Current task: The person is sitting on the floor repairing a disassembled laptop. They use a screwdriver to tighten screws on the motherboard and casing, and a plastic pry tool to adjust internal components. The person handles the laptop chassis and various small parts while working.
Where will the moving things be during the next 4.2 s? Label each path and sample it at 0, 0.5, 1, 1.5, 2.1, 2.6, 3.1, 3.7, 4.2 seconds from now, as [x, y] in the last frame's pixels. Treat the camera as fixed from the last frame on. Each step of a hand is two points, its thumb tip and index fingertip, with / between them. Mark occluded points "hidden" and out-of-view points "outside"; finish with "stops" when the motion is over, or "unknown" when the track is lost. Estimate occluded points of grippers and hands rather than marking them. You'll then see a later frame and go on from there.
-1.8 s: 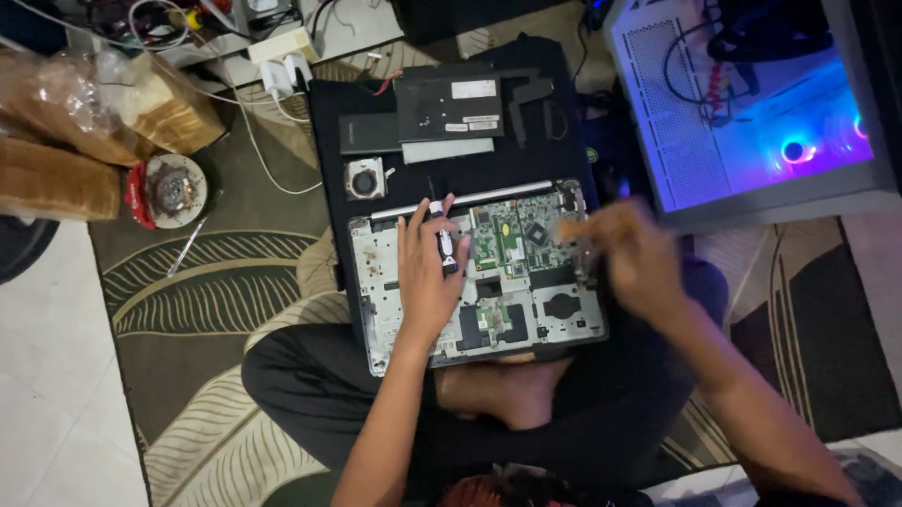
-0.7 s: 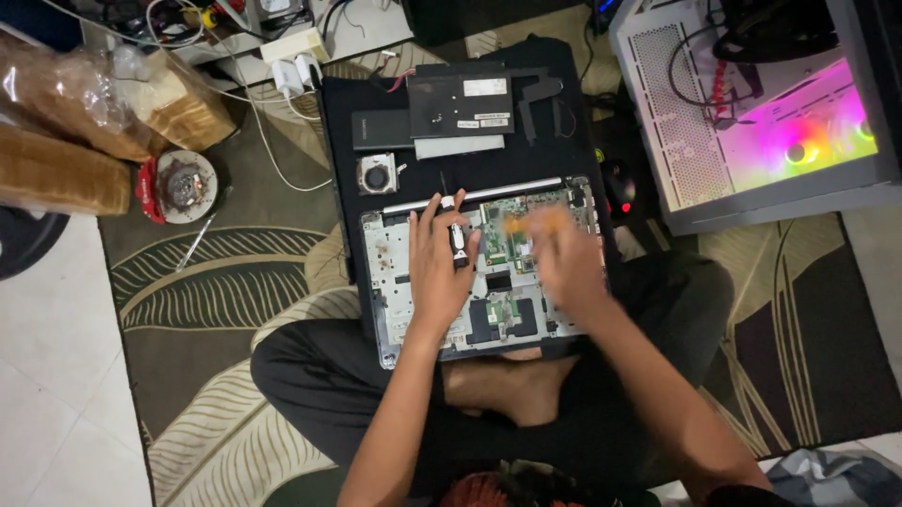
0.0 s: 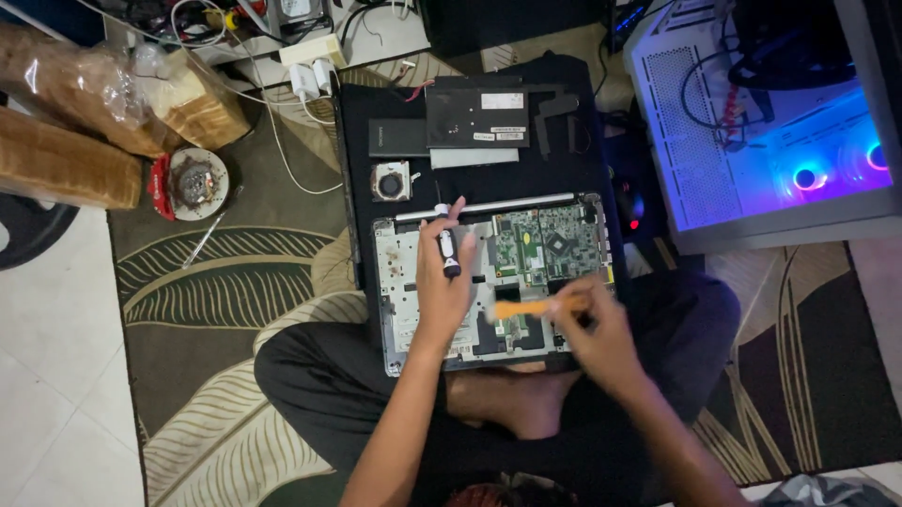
orange plastic brush tool: [533, 307] [510, 327] [511, 340] stops
black and white screwdriver: [445, 242] [457, 247] [502, 256] [555, 255] [539, 258] stops
left hand: [477, 236]/[463, 233] [471, 245]/[476, 232] [504, 262]/[523, 236] [476, 206]/[476, 197] [452, 113]/[452, 113] [439, 116]/[439, 123] [451, 140]/[442, 141] [447, 135]/[441, 136] [450, 132]/[438, 133]
right hand: [550, 309]/[553, 298] [537, 315]/[540, 307] [500, 280]/[517, 242] [570, 280]/[567, 252] [553, 290]/[549, 261] stops

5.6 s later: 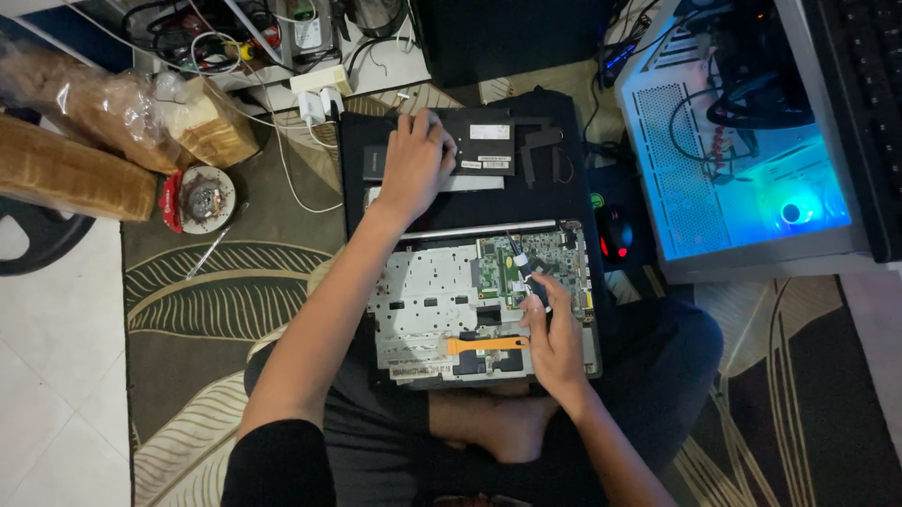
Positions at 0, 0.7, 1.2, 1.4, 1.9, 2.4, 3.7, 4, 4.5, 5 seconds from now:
black and white screwdriver: [528, 275] [537, 274] [588, 326] [605, 376] [576, 393] [565, 381] [589, 319] [548, 236] [530, 223] [521, 234]
left hand: [451, 155]/[448, 154] [448, 252]/[458, 252] [455, 351]/[434, 363] [474, 380]/[454, 365] [484, 361]/[473, 359] [478, 362]/[476, 360] [515, 328]/[516, 293] [517, 322]/[507, 275] stops
right hand: [540, 303]/[539, 276] [552, 299]/[548, 273] [617, 345]/[605, 322] [650, 400]/[625, 366] [623, 421]/[601, 372] [612, 397]/[578, 364] [571, 320]/[669, 321] [546, 243]/[598, 206] [525, 232]/[561, 197] [504, 241]/[534, 199]

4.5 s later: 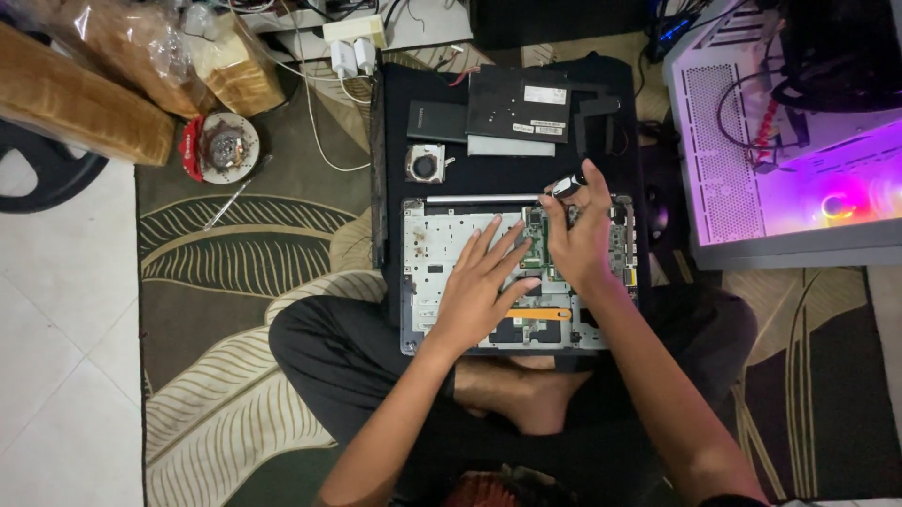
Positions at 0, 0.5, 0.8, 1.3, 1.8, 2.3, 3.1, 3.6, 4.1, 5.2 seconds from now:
black and white screwdriver: [561, 190] [553, 199] [550, 200] [553, 202] [553, 200] [553, 204] [548, 201] [547, 201] [544, 202] [665, 230]
right hand: [554, 199]/[597, 164] [534, 205]/[572, 163] [529, 215]/[571, 170] [538, 213]/[571, 175] [538, 211]/[570, 169] [534, 212]/[578, 171] [529, 216]/[569, 173] [521, 213]/[555, 168] [524, 213]/[557, 172] [641, 256]/[673, 240]

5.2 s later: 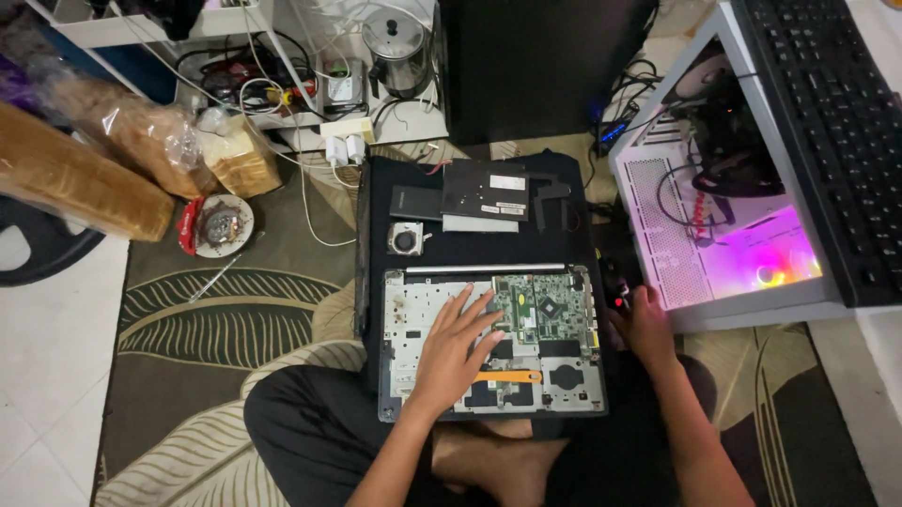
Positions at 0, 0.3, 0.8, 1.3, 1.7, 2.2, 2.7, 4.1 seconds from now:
black and white screwdriver: [624, 293] [620, 290] [620, 289] [625, 290] [647, 326] [634, 338] [625, 329] [619, 327]
left hand: [505, 333]/[505, 315] [503, 334]/[504, 317] [503, 336]/[503, 318] [502, 335]/[505, 317] [475, 321]/[487, 298] [457, 266]/[466, 241] [453, 188]/[451, 187] [462, 184]/[455, 185]
right hand: [607, 317]/[633, 302] [604, 323]/[623, 303] [608, 314]/[624, 304] [617, 302]/[633, 300] [637, 314]/[654, 319] [624, 327]/[629, 323] [615, 315]/[622, 318] [611, 316]/[619, 320]

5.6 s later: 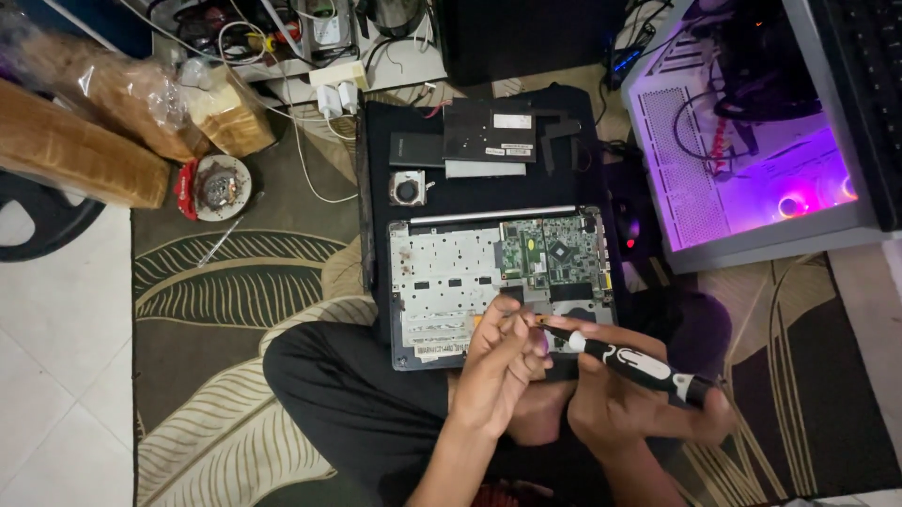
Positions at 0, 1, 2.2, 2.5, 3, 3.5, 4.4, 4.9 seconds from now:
black and white screwdriver: [624, 361] [655, 305] [626, 198] [621, 203] [618, 201] [621, 206] stops
left hand: [527, 325]/[520, 313] [526, 323]/[521, 285] [504, 285]/[498, 253] stops
right hand: [589, 347]/[672, 377] [613, 301]/[732, 318] [606, 211]/[647, 176] [603, 214]/[645, 178] [589, 215]/[638, 178] [609, 222]/[653, 185] stops

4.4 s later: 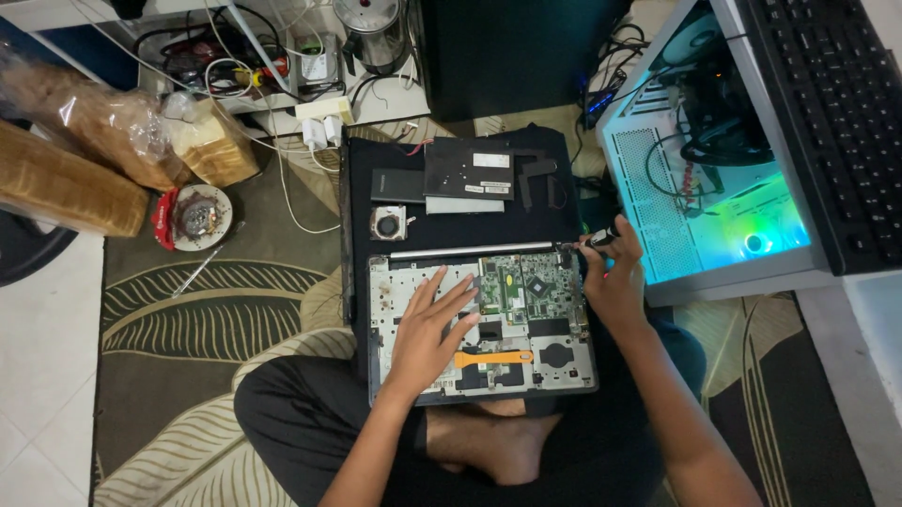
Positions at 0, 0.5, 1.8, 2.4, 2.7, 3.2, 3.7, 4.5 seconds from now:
black and white screwdriver: [599, 238] [603, 240] [602, 234] [602, 235] [603, 233] [620, 252] [558, 293] [563, 163]
right hand: [593, 249]/[625, 221] [588, 249]/[630, 220] [588, 247]/[632, 214] [584, 246]/[630, 215] [583, 246]/[629, 214] [591, 259]/[661, 235] [549, 294]/[583, 254] [534, 180]/[556, 156]

